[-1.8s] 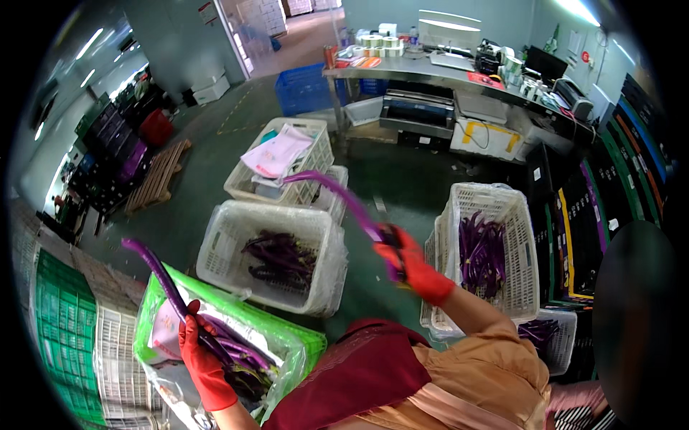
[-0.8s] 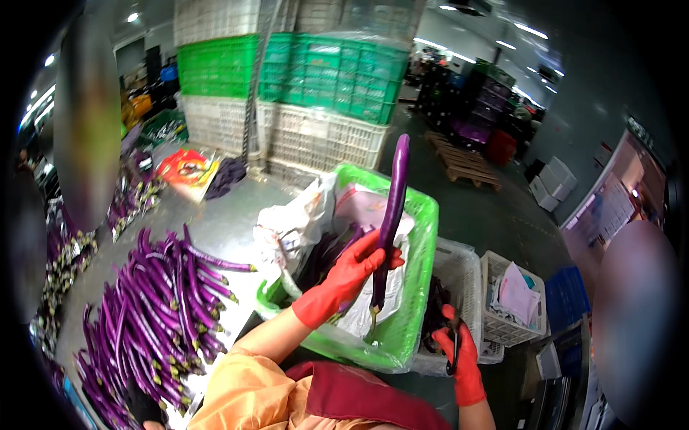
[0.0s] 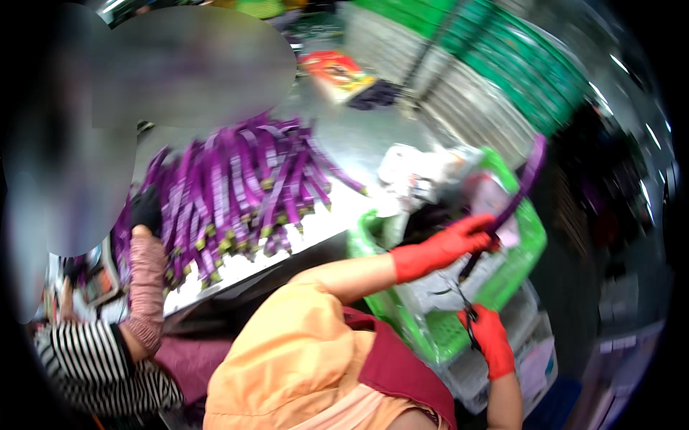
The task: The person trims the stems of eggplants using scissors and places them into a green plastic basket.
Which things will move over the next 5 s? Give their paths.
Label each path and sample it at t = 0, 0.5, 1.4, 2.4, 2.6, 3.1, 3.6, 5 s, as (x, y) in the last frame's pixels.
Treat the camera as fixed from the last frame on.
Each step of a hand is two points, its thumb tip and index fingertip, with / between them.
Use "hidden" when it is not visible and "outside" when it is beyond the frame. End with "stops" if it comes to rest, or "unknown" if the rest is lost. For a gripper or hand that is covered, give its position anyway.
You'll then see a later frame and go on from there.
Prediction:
black scissors: (469, 318) (472, 298) (466, 301) (465, 256) (452, 265) (450, 259) (452, 267) (469, 331)
long purple eggplant: (510, 206) (243, 135) hidden hidden hidden hidden hidden hidden
long purple eggplant: hidden hidden hidden (259, 157) (207, 154) hidden hidden hidden
long purple eggplant: (339, 174) (339, 174) (339, 174) (339, 174) (339, 174) (325, 161) (265, 133) hidden
left hand: (488, 239)/(495, 219) (238, 165)/(237, 147) (239, 145)/(228, 117) (276, 171)/(264, 146) (216, 181)/(199, 157) (338, 162)/(331, 154) (280, 140)/(263, 107) (430, 265)/(425, 252)
right hand: (459, 314)/(468, 308) (466, 285)/(462, 285) (470, 287)/(465, 279) (455, 249)/(448, 243) (451, 250)/(443, 242) (446, 250)/(438, 242) (448, 252)/(446, 241) (459, 322)/(464, 309)

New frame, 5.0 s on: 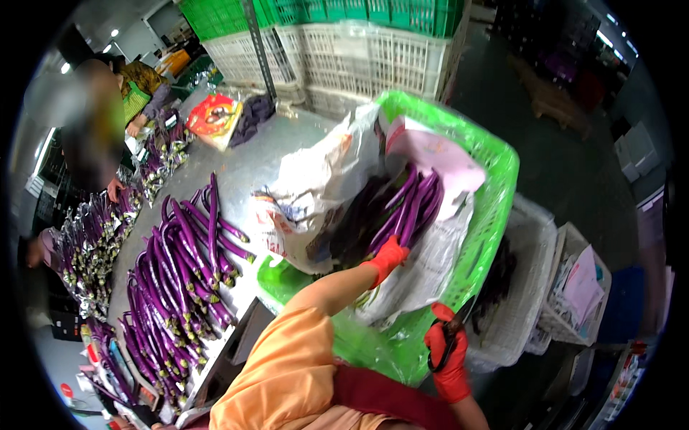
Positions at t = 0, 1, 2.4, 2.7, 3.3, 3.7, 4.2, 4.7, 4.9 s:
black scissors: (449, 335) (418, 334) (435, 293) (464, 334) (454, 339) (449, 344) (449, 345) (451, 346) (450, 351)
long purple eggplant: (401, 220) (371, 158) (132, 274) hidden hidden hidden hidden hidden hidden
left hand: (404, 250)/(397, 236) (354, 205)/(396, 206) (148, 284)/(141, 278) (355, 242)/(366, 234) (369, 242)/(370, 230) (388, 255)/(386, 250) (421, 259)/(421, 254) (418, 251)/(406, 230) (419, 250)/(407, 229)
right hand: (430, 330)/(436, 310) (389, 336)/(400, 317) (417, 287)/(417, 277) (455, 318)/(458, 301) (435, 333)/(439, 313) (430, 339)/(433, 316) (430, 339)/(432, 315) (425, 344)/(433, 314) (425, 347)/(429, 320)

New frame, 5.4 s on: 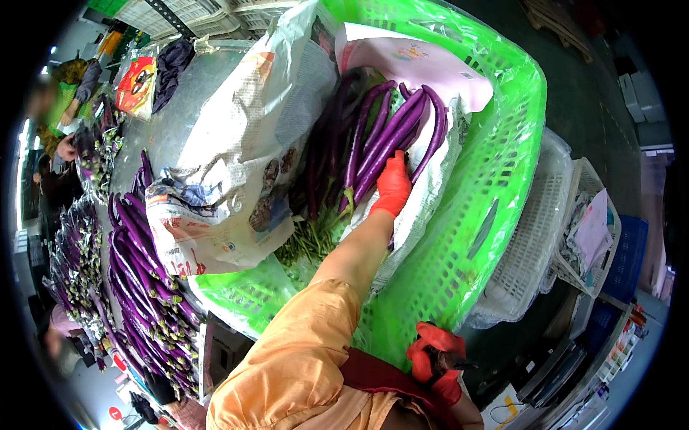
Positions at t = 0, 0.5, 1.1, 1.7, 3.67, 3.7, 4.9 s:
black scissors: (442, 362) (444, 357) (442, 357) (444, 358) (482, 394) (484, 391) (451, 326)
left hand: (403, 167)/(402, 154) (404, 166)/(402, 150) (405, 172)/(401, 147) (413, 150)/(411, 151) (593, 316)/(594, 306) (595, 315)/(595, 306) (431, 252)/(432, 242)
right hand: (411, 353)/(417, 325) (415, 349)/(423, 325) (415, 352)/(426, 318) (424, 350)/(439, 322) (488, 387)/(490, 380) (488, 385)/(491, 378) (436, 316)/(460, 303)

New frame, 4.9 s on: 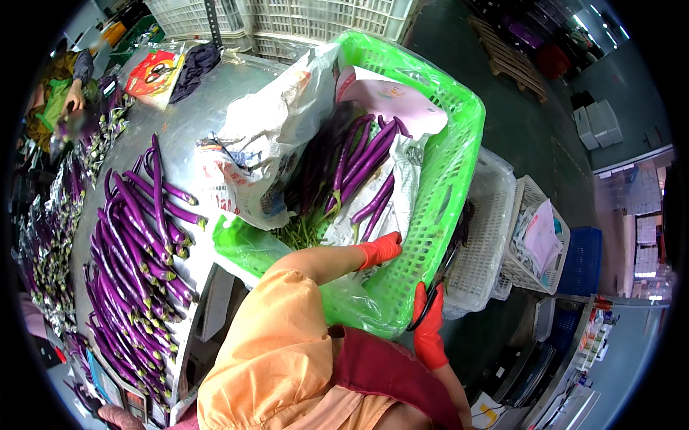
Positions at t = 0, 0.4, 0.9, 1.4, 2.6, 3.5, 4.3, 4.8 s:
black scissors: (427, 297) (431, 298) (434, 298) (432, 297) (421, 276) (270, 241) (258, 245) (278, 228)
long purple eggplant: hidden hidden hidden (378, 173) (379, 176) (192, 214) (193, 180) (187, 173)
long purple eggplant: hidden hidden (366, 164) (371, 158) (369, 145) (181, 172) (189, 152) (201, 139)
long purple eggplant: hidden hidden (354, 157) (356, 157) (348, 146) (177, 177) (185, 168) (188, 162)
left hand: (400, 249)/(400, 242) (373, 210)/(373, 191) (371, 211)/(371, 190) (356, 190)/(367, 170) (348, 183)/(374, 157) (180, 211)/(219, 193) (221, 234)/(233, 197) (207, 224)/(230, 188)
right hand: (414, 288)/(432, 277) (421, 290)/(432, 278) (423, 294)/(432, 284) (420, 295)/(428, 284) (409, 272)/(428, 267) (248, 249)/(242, 216) (237, 259)/(241, 211) (251, 255)/(254, 215)

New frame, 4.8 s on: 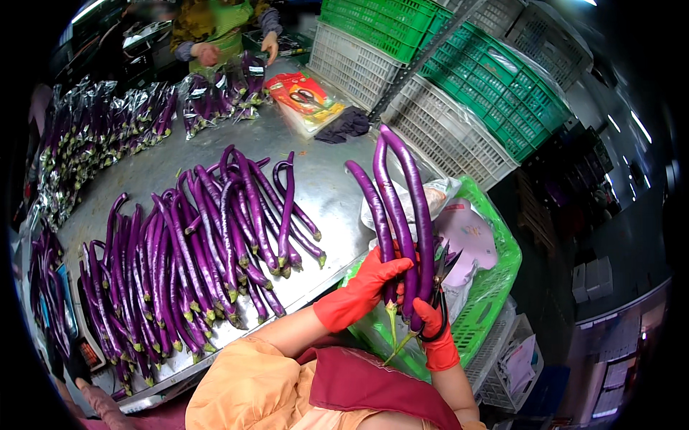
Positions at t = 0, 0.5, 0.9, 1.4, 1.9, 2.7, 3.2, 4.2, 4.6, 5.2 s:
black scissors: (439, 290) (465, 283) (437, 289) (420, 284) (430, 301) (482, 351) (481, 310) (414, 288) (411, 250) (397, 248)
long purple eggplant: (380, 224) (353, 200) (381, 216) (404, 201) (398, 189) (389, 193) (365, 174) (362, 240) (390, 209) (327, 214)
long purple eggplant: (423, 215) (457, 215) (422, 227) (400, 217) (421, 234) (462, 278) (482, 223) (388, 217) (328, 234) (308, 213)
long purple eggplant: (401, 220) (434, 228) (409, 231) (399, 241) (408, 264) (445, 288) (454, 239) (380, 233) (389, 193) (339, 214)
crumpled newspaper sheet: (431, 199) (431, 199) (431, 199) (435, 209) (435, 206) (428, 211) (413, 216) stops
left hand: (409, 269)/(415, 253) (377, 221)/(368, 203) (398, 229)/(399, 228) (408, 211)/(407, 209) (402, 208)/(399, 210) (398, 206)/(389, 206) (370, 202)/(365, 187) (368, 259)/(383, 253) (338, 253)/(348, 254) (324, 222)/(345, 211)
right hand: (415, 301)/(411, 277) (444, 290)/(450, 266) (418, 291)/(428, 269) (402, 285)/(411, 261) (411, 299)/(413, 283) (465, 364)/(471, 338) (465, 317)/(466, 281) (391, 294)/(399, 258) (395, 250)/(406, 217) (380, 265)/(377, 233)

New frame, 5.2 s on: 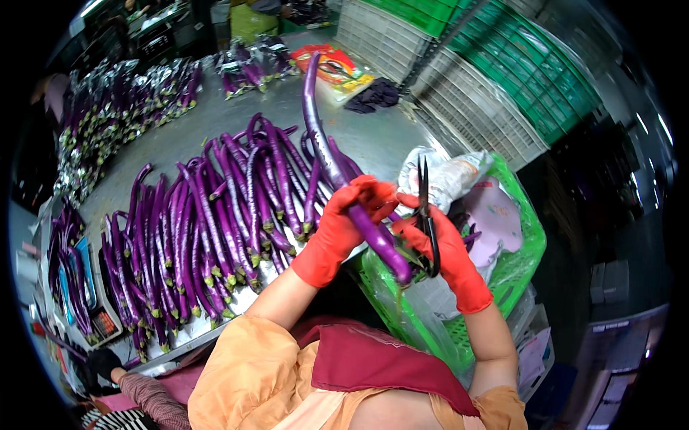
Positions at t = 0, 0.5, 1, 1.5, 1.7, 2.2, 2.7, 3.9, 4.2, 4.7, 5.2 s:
black scissors: (425, 218) (501, 252) (447, 252) (464, 293) (482, 313) (502, 338) (483, 227) (474, 311) (485, 323) (492, 325) (494, 315)
long purple eggplant: (342, 167) (342, 167) (342, 167) (342, 167) (342, 167) (342, 167) (342, 167) (432, 155) (502, 185) (522, 204) (522, 213)
long purple eggplant: (337, 177) (486, 191) (434, 228) (448, 252) (459, 270) (488, 280) (437, 186) (423, 163) (488, 188) (505, 211) (508, 214)
long purple eggplant: (353, 170) (353, 170) (353, 170) (353, 170) (353, 170) (353, 170) (353, 170) (439, 161) (500, 188) (514, 214) (516, 215)
crumpled newspaper sheet: (447, 177) (445, 182) (443, 175) (457, 184) (459, 182) (458, 183) (456, 189) stops
left hand: (352, 187)/(374, 177) (430, 200)/(411, 170) (441, 198)/(440, 190) (435, 184)/(434, 180) (438, 186)/(440, 181) (440, 171)/(434, 157) (346, 202)/(346, 209) (423, 169)/(450, 153) (491, 199)/(508, 187) (511, 223)/(520, 208) (511, 240)/(511, 221)
right hand: (408, 234)/(406, 201) (483, 258)/(489, 234) (431, 255)/(439, 237) (461, 295)/(450, 280) (481, 321)/(464, 304) (509, 348)/(481, 324) (477, 237)/(462, 217) (459, 323)/(453, 288) (472, 335)/(473, 302) (483, 330)/(483, 311) (496, 321)/(497, 307)

